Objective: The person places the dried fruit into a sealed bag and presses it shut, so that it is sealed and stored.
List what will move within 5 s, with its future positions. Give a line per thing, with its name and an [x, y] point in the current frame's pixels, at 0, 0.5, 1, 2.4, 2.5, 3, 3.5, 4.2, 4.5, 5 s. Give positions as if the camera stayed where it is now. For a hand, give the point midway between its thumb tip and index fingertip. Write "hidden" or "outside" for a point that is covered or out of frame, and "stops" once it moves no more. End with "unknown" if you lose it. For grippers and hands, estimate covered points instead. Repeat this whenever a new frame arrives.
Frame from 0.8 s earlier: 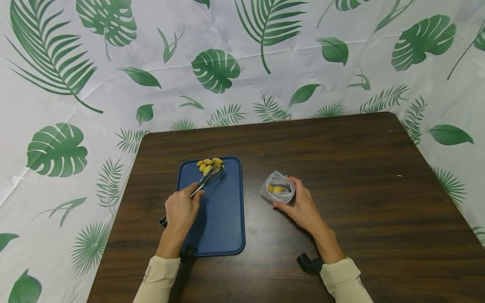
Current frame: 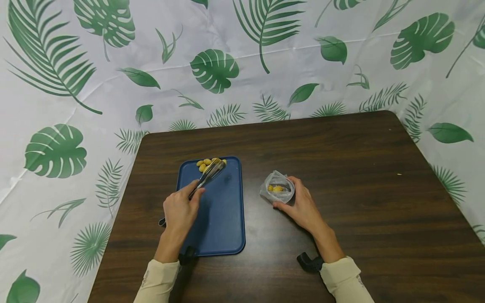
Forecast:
metal tongs: [194, 192] [198, 193] [203, 194] [217, 194] [218, 194] [222, 194] [227, 195] [233, 195] [237, 195] [240, 195]
yellow dried fruit: [222, 162] [229, 164] [234, 166] [250, 171] [251, 171] [256, 172] [262, 174] [268, 176] [272, 176] [276, 178]
left hand: [204, 184] [209, 185] [213, 187] [228, 190] [229, 190] [233, 191] [237, 191] [244, 193] [248, 193] [251, 193]

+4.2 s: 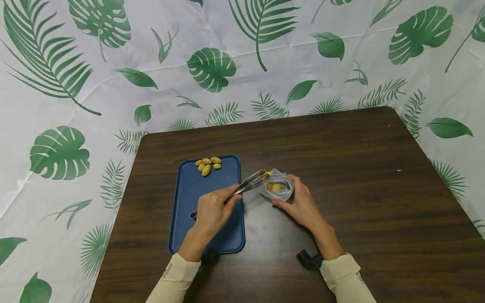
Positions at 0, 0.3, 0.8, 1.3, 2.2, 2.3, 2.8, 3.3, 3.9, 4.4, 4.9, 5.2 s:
metal tongs: [232, 194] [235, 193] [239, 193] [236, 192] [222, 194] [219, 194] [213, 193] [209, 193] [204, 192] [201, 192] [197, 192] [196, 192]
yellow dried fruit: [267, 174] [271, 174] [274, 176] [274, 181] stops
left hand: [243, 191] [246, 191] [249, 191] [247, 190] [234, 190] [231, 190] [225, 188] [220, 187] [215, 187] [212, 187] [208, 186] [206, 185]

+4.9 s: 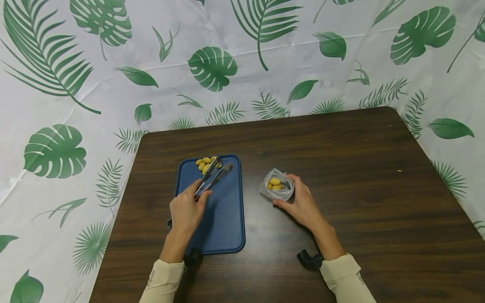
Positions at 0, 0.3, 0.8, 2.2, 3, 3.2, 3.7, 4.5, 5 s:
metal tongs: [198, 192] [196, 192] [193, 191] [187, 193] [186, 195] [186, 195] [186, 193] [188, 189] [191, 189]
yellow dried fruit: [205, 169] [205, 169] [205, 169] [205, 169] [206, 169] [206, 168] [205, 160] [208, 156] [212, 156]
left hand: [209, 185] [206, 185] [203, 183] [197, 184] [195, 187] [196, 187] [195, 184] [196, 182] [199, 182]

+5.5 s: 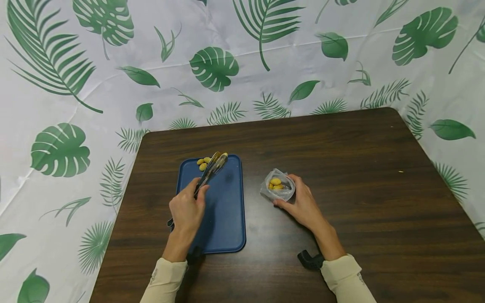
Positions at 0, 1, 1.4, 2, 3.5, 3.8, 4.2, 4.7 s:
metal tongs: [198, 189] [209, 190] [211, 191] [216, 191] [231, 196] [233, 196] [236, 196] [239, 196]
yellow dried fruit: [222, 156] [238, 160] [242, 161] [248, 164] [264, 174] [267, 174] [270, 174] [274, 176]
left hand: [207, 182] [218, 186] [222, 186] [227, 188] [241, 194] [243, 194] [247, 195] [249, 194]

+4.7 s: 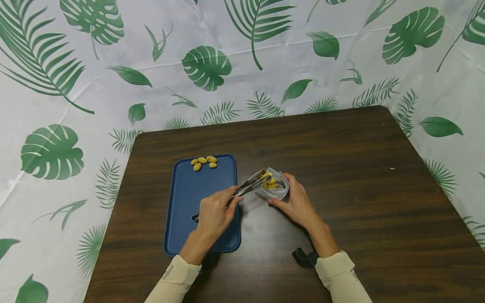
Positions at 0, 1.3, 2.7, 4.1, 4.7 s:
metal tongs: [233, 195] [233, 193] [214, 193] [203, 191] [199, 191]
left hand: [243, 193] [244, 191] [227, 188] [214, 185] [211, 185]

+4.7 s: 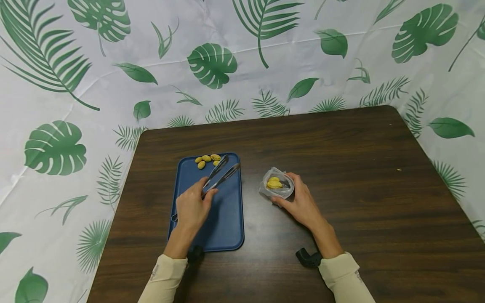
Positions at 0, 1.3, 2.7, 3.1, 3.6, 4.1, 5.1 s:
metal tongs: [204, 189] [198, 189] [192, 186] stops
left hand: [215, 184] [208, 183] [202, 178] [202, 177] [203, 179] stops

